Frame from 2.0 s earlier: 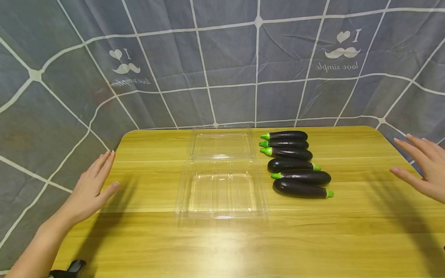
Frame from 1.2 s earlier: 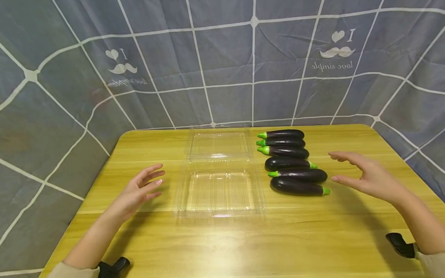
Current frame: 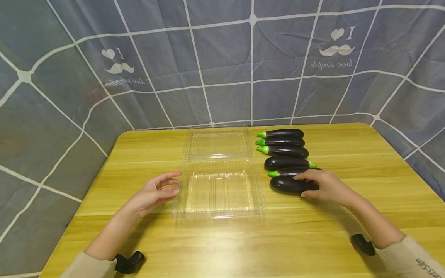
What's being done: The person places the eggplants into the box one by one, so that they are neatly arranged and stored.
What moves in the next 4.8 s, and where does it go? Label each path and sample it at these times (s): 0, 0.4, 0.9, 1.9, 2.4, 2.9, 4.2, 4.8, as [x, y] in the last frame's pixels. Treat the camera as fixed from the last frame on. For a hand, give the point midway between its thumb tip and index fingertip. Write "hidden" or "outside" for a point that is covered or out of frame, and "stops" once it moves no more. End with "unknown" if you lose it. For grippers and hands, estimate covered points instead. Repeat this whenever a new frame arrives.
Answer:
dark purple eggplant with green stem: [297, 186] [296, 187] [292, 187] [282, 170] [262, 166] [243, 167] [217, 173] [216, 176]
right hand: [295, 188] [294, 188] [292, 188] [282, 171] [262, 167] [241, 166] [211, 174] [211, 177]

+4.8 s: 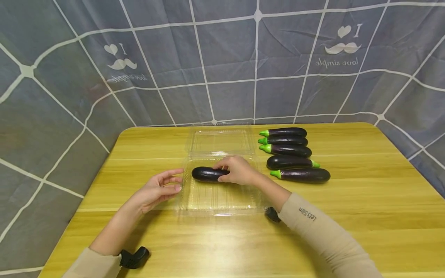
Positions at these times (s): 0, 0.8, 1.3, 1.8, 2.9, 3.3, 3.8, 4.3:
right hand: [213, 175] [218, 173] [237, 163] [262, 161] [315, 165] [319, 168] [316, 173] [315, 176]

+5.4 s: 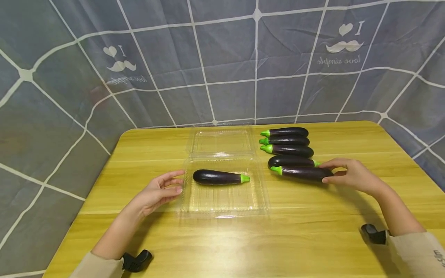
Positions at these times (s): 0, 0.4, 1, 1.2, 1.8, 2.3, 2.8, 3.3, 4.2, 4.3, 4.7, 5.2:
dark purple eggplant with green stem: [304, 173] [303, 171] [298, 167] [294, 167] [277, 168] [253, 170] [231, 176] [222, 180] [222, 183] stops
right hand: [319, 174] [319, 172] [314, 170] [311, 169] [294, 169] [270, 170] [247, 175] [236, 178] [231, 183] stops

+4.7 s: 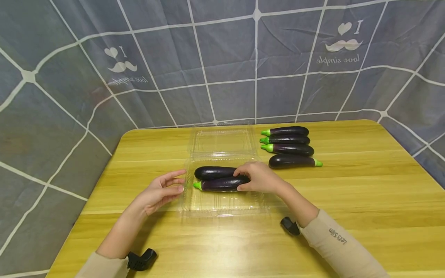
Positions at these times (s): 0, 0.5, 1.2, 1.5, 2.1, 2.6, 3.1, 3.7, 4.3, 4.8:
right hand: [233, 184] [233, 184] [232, 182] [234, 177] [254, 167] [276, 161] [294, 159] [306, 159] [313, 157] [314, 159]

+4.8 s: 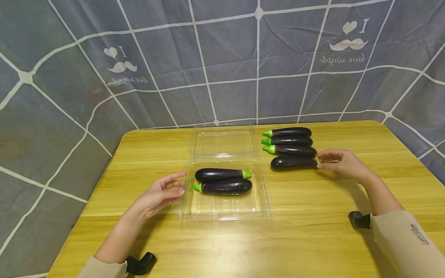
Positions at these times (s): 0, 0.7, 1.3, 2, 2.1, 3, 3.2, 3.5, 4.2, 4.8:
dark purple eggplant with green stem: [296, 163] [296, 162] [292, 162] [289, 163] [289, 163] [295, 165] [295, 163] [291, 162] [275, 166] [258, 178]
right hand: [317, 161] [311, 161] [310, 165] [308, 167] [308, 167] [314, 168] [314, 167] [311, 167] [297, 170] [277, 180]

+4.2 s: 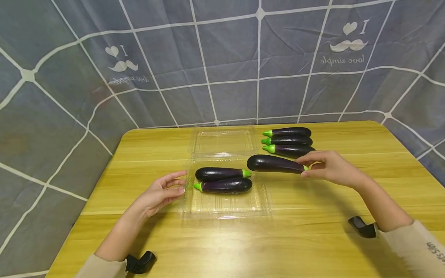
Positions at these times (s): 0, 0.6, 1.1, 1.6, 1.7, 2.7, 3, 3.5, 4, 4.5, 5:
dark purple eggplant with green stem: [277, 164] [258, 176] [244, 185] [228, 190] [227, 191] [220, 199] [221, 197] [221, 198] stops
right hand: [297, 170] [278, 179] [264, 186] [250, 192] [248, 193] [235, 200] [235, 199] [236, 201] [236, 198] [247, 185] [264, 173]

